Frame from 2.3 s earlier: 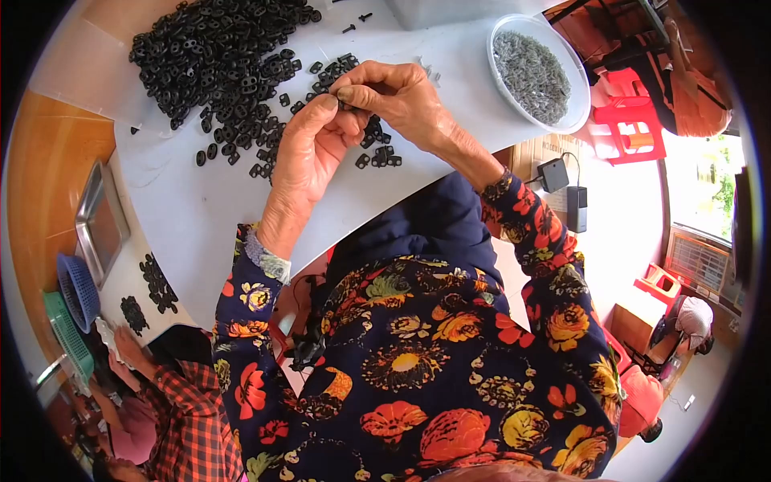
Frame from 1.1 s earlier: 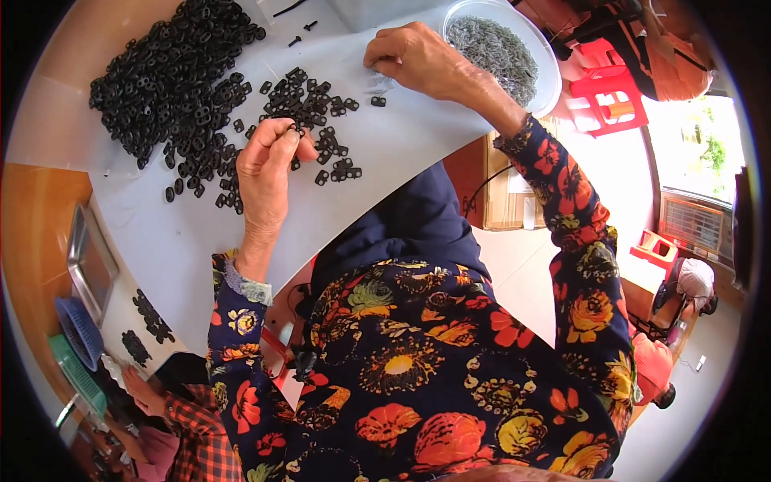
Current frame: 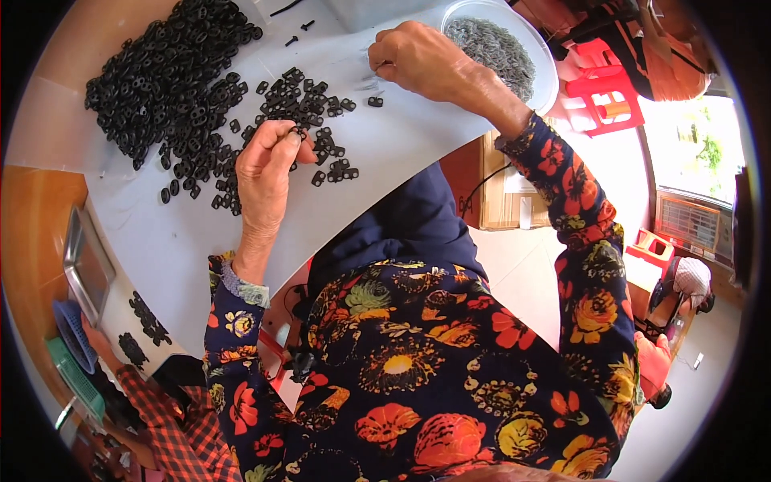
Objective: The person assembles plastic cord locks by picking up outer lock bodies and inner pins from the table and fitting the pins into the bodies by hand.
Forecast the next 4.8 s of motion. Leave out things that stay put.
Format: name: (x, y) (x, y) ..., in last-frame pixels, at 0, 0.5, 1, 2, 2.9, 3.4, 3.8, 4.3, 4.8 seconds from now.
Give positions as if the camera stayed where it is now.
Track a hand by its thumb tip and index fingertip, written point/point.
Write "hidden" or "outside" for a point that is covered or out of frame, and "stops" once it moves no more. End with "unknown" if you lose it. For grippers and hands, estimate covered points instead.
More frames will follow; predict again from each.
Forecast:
small grey spring pin: hidden hidden hidden (364, 63) (328, 96) (307, 118) (312, 124) stops
right hand: (385, 65)/(385, 63) (381, 62)/(379, 58) (382, 76)/(383, 75) (375, 66)/(379, 60) (316, 81)/(318, 78) (320, 116)/(307, 102) (323, 123)/(318, 108) (319, 121)/(317, 107) (321, 121)/(316, 121)

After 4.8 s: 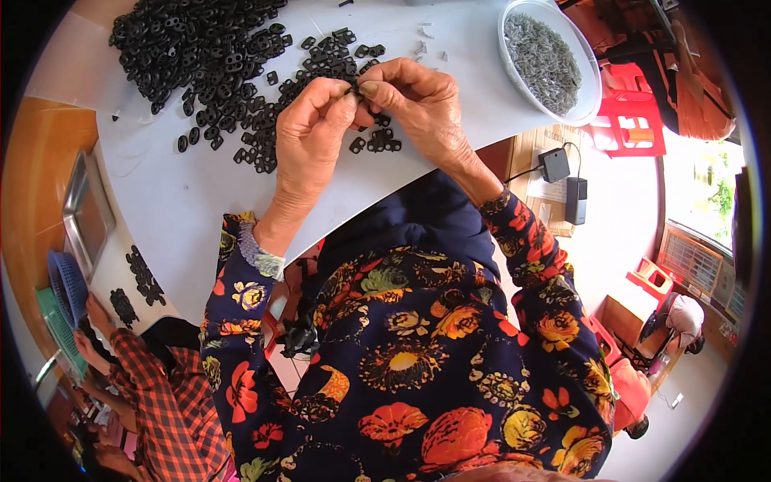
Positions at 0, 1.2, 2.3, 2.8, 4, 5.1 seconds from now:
black two-hole cord lock insert: (355, 90) (354, 83) (353, 87) (350, 92) (371, 68) (357, 82)
left hand: (354, 97)/(359, 98) (349, 88)/(363, 90) (282, 30)/(285, 23) (297, 37)/(290, 38) (335, 65)/(347, 61) (346, 60)/(352, 59)
right hand: (371, 86)/(365, 85) (364, 85)/(362, 85) (359, 92)/(356, 90) (358, 93)/(355, 90) (381, 72)/(369, 59) (367, 87)/(364, 80)

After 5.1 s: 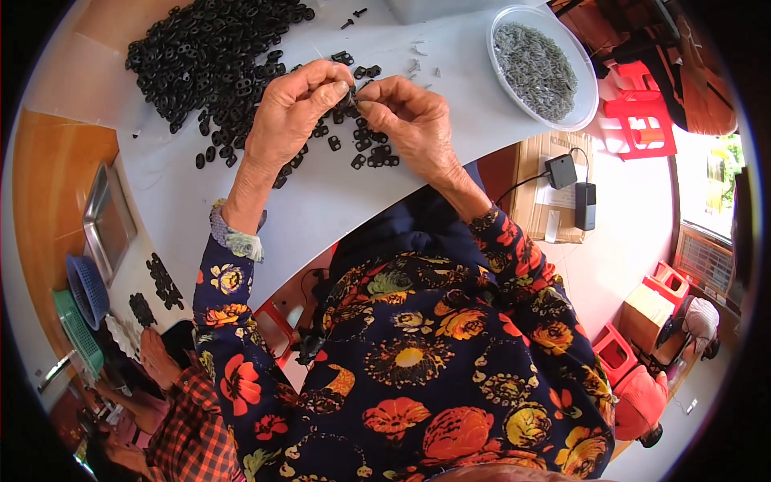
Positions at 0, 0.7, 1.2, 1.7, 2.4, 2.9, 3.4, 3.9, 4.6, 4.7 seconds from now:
black oval cord lock body: (352, 93) (354, 93) (356, 93) (353, 100) (356, 102) (353, 115) (354, 121) stops
left hand: (343, 83)/(350, 82) (353, 81)/(357, 63) (351, 71)/(356, 74) (344, 99)/(347, 107) (347, 103)/(346, 117) (336, 108)/(333, 124) (341, 112)/(341, 127) (340, 114)/(347, 126) stops
right hand: (364, 107)/(361, 100) (366, 108)/(371, 99) (370, 101)/(377, 94) (367, 109)/(369, 93) (372, 108)/(369, 92) (353, 132)/(352, 98) (353, 138)/(350, 108) stops

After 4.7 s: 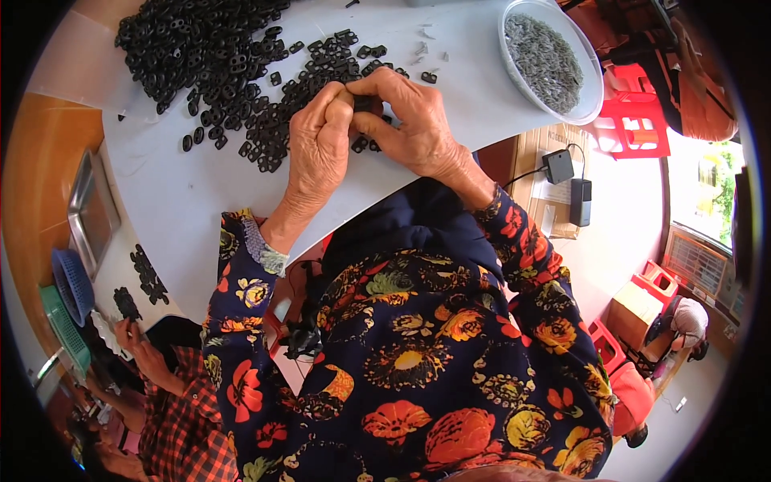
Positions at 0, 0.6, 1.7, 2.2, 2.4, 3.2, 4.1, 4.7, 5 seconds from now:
black two-hole cord lock insert: hidden hidden hidden hidden hidden hidden (356, 42) (337, 44) (342, 45)
left hand: (345, 96)/(355, 109) (342, 91)/(347, 110) (366, 110)/(367, 125) (402, 121)/(392, 132) (410, 124)/(400, 135) (431, 131)/(424, 139) (430, 120)/(419, 131) (411, 116)/(402, 124) (378, 89)/(380, 96)
right hand: (354, 120)/(359, 90) (354, 118)/(355, 94) outside (306, 39)/(282, 46) (307, 1)/(288, 7) (348, 31)/(338, 23) (354, 27)/(341, 23) (348, 41)/(334, 31) (357, 45)/(352, 35)

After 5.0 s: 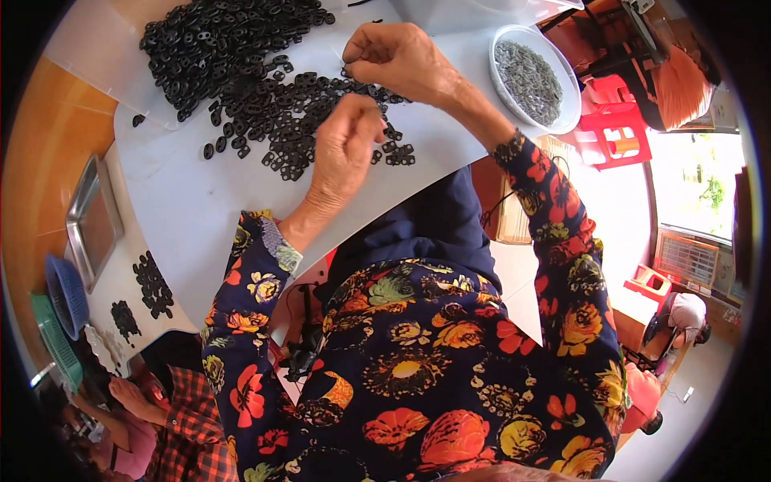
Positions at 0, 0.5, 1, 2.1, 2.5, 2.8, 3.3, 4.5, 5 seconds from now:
black two-hole cord lock insert: (346, 71) (357, 97) (350, 118) (353, 119) (360, 121) (367, 122) (367, 129) (367, 128) (366, 122)
small grey spring pin: hidden hidden hidden (424, 52) (378, 104) (375, 117) (369, 121) stops
left hand: (378, 112)/(379, 118) (355, 106)/(360, 107) (347, 118)/(355, 118) (352, 122)/(360, 122) (356, 124)/(362, 127) (360, 126)/(365, 132) (361, 135)/(365, 136) (366, 135)/(367, 137) (367, 132)/(366, 135)
right hand: (359, 71)/(354, 62) (372, 104)/(365, 98) (415, 68)/(414, 66) (427, 54)/(429, 50) (391, 103)/(381, 97) (386, 115)/(379, 114) (383, 123)/(374, 101) (382, 124)/(376, 100) (380, 119)/(373, 110)

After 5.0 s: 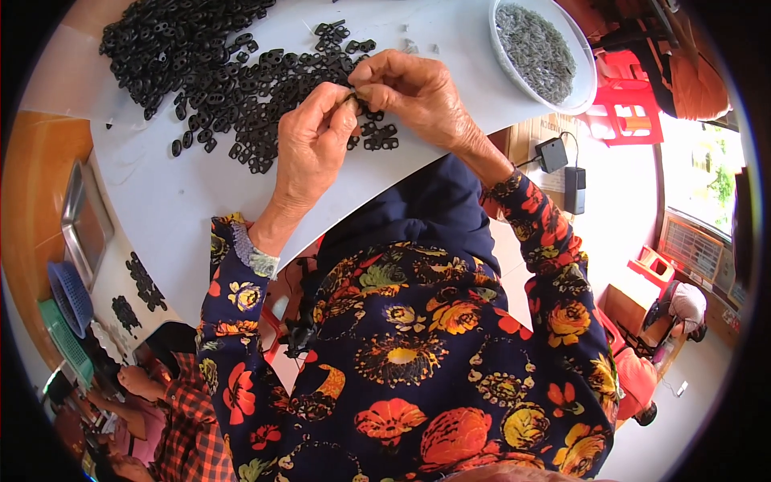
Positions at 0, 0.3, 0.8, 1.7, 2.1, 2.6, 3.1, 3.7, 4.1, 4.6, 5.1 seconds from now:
black two-hole cord lock insert: (352, 95) (352, 99) (351, 95) (351, 88) (349, 87) (354, 79) (361, 77) (348, 77) (345, 78) (348, 76) (352, 74)
black oval cord lock body: hidden hidden hidden hidden (286, 62) (342, 77) (350, 79) (339, 69) (335, 68) (340, 68) (346, 67)
left hand: (354, 105)/(353, 109) (357, 106)/(356, 108) (354, 101)/(355, 103) (282, 61)/(289, 44) (294, 64)/(293, 50) (340, 91)/(336, 77) (348, 91)/(354, 85) (327, 74)/(336, 74) (319, 70)/(330, 72) (327, 69)/(338, 75) (340, 70)/(337, 83)
right hand: (367, 90)/(359, 81) (362, 88)/(362, 89) (361, 82)/(360, 86) (356, 86)/(355, 87) (355, 85)/(356, 85) (360, 79)/(359, 75) (368, 68)/(361, 72) (363, 77)/(351, 62) stops

